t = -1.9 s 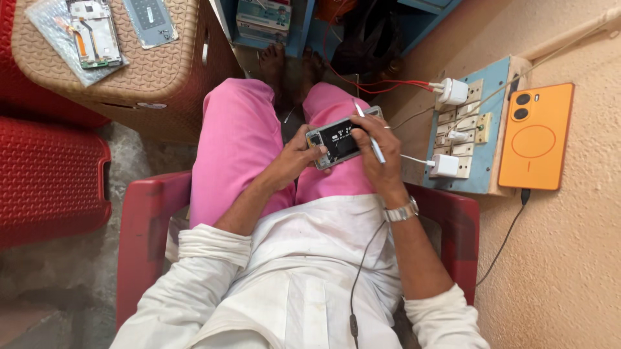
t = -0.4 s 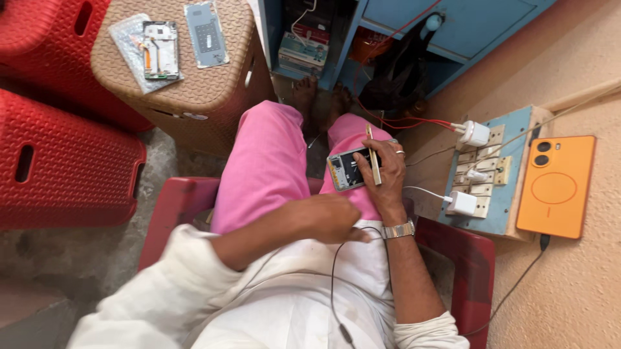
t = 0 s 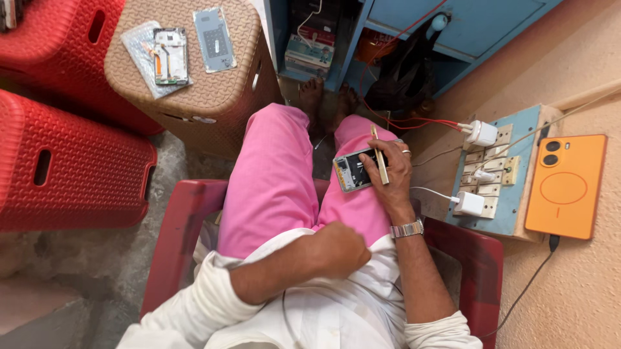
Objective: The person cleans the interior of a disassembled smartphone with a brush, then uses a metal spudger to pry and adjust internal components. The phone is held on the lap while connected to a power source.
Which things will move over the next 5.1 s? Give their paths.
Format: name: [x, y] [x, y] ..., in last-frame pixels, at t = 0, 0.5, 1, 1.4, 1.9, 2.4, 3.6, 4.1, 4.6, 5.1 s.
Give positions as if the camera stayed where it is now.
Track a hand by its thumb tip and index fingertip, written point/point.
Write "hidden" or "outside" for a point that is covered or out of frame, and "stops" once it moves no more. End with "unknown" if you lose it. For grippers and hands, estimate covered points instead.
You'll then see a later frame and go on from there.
opened smartphone with exposed black interior: [369, 167] [370, 168] [379, 163] [385, 167] [386, 163] [390, 162] [388, 166] stops
slim metal spudger tool: [379, 155] [379, 156] [388, 173] [384, 186] [385, 181] [387, 179] [387, 180] [376, 186] [372, 187] [365, 190]
left hand: [349, 262]/[349, 259] [342, 175]/[324, 172] [360, 171]/[362, 170] [364, 173]/[364, 173] [366, 172]/[366, 171] [369, 169]/[369, 168] [366, 170]/[369, 169] [362, 169]/[365, 167] [360, 173]/[364, 171] [358, 175]/[359, 175]
right hand: [362, 155]/[372, 145] [362, 157]/[371, 145] [379, 166]/[380, 151] [371, 175]/[375, 168] [373, 168]/[374, 161] [376, 165]/[377, 157] [374, 171]/[378, 159] [363, 177]/[364, 166] [360, 178]/[363, 168] [357, 180]/[360, 170]

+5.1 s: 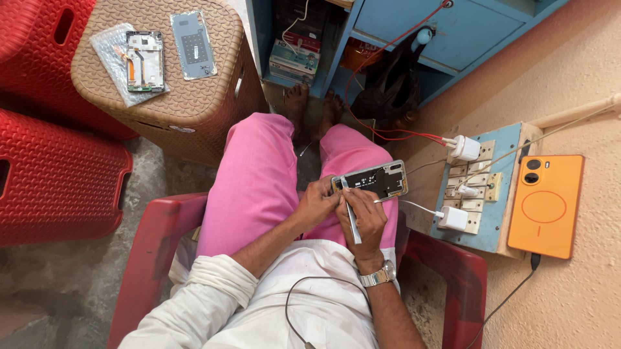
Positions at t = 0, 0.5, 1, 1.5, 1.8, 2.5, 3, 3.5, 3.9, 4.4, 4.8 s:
slim metal spudger tool: [350, 211] [355, 212] [353, 212] [353, 211] [366, 211] [362, 206] [364, 205] [374, 205] [366, 209] [366, 207] [350, 213]
left hand: [343, 191]/[344, 191] [345, 189]/[348, 187] [344, 192]/[345, 191] [345, 192]/[345, 191] [347, 191]/[347, 189] [343, 165]/[347, 170] [300, 136]/[307, 147] [344, 196]/[348, 193] [345, 197]/[342, 181] stops
right hand: [341, 200]/[345, 190] [344, 199]/[346, 190] [343, 199]/[346, 191] [345, 198]/[349, 190] [356, 197]/[361, 187] [347, 197]/[348, 182] [349, 197]/[350, 182] [364, 190]/[365, 180] [355, 195]/[358, 183] [357, 195]/[359, 184] [340, 200]/[341, 190]

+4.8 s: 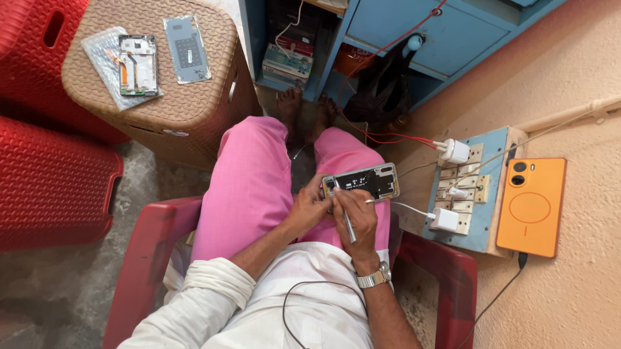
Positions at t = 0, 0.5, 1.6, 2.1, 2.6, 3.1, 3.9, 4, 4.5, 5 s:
slim metal spudger tool: [345, 213] [344, 215] [357, 208] stops
right hand: [336, 201]/[336, 191] [337, 202]/[336, 192] [351, 196]/[353, 185] stops

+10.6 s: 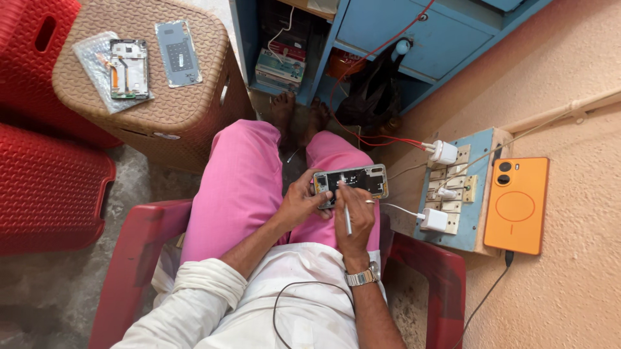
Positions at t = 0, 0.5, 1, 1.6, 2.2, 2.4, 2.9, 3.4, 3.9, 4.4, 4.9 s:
slim metal spudger tool: [346, 206] [346, 205] [351, 204] [352, 182] [353, 185] [354, 184] [354, 198] [347, 200] stops
right hand: [339, 195]/[340, 182] [339, 194]/[341, 182] [342, 192]/[346, 181] [332, 180]/[342, 171] [341, 179]/[345, 172] [343, 177]/[345, 171] [350, 191]/[353, 178] [340, 192]/[341, 183] stops

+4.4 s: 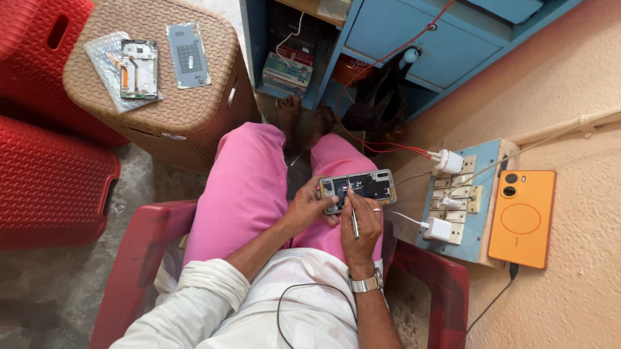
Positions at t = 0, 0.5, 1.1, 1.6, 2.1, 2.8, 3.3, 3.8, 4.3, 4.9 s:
left hand: [335, 199]/[335, 184] [335, 200]/[335, 184] [335, 200]/[335, 181] [336, 200]/[336, 182] [335, 199]/[336, 181] [334, 197]/[334, 181] [334, 198]/[334, 181] [334, 194]/[329, 171] [343, 187]/[343, 183] [336, 190]/[337, 179]
right hand: [347, 202]/[349, 190] [345, 204]/[346, 192] [346, 201]/[347, 190] [346, 201]/[347, 190] [342, 202]/[342, 191] [337, 204]/[337, 193] [341, 202]/[343, 190] [356, 195]/[360, 182] stops

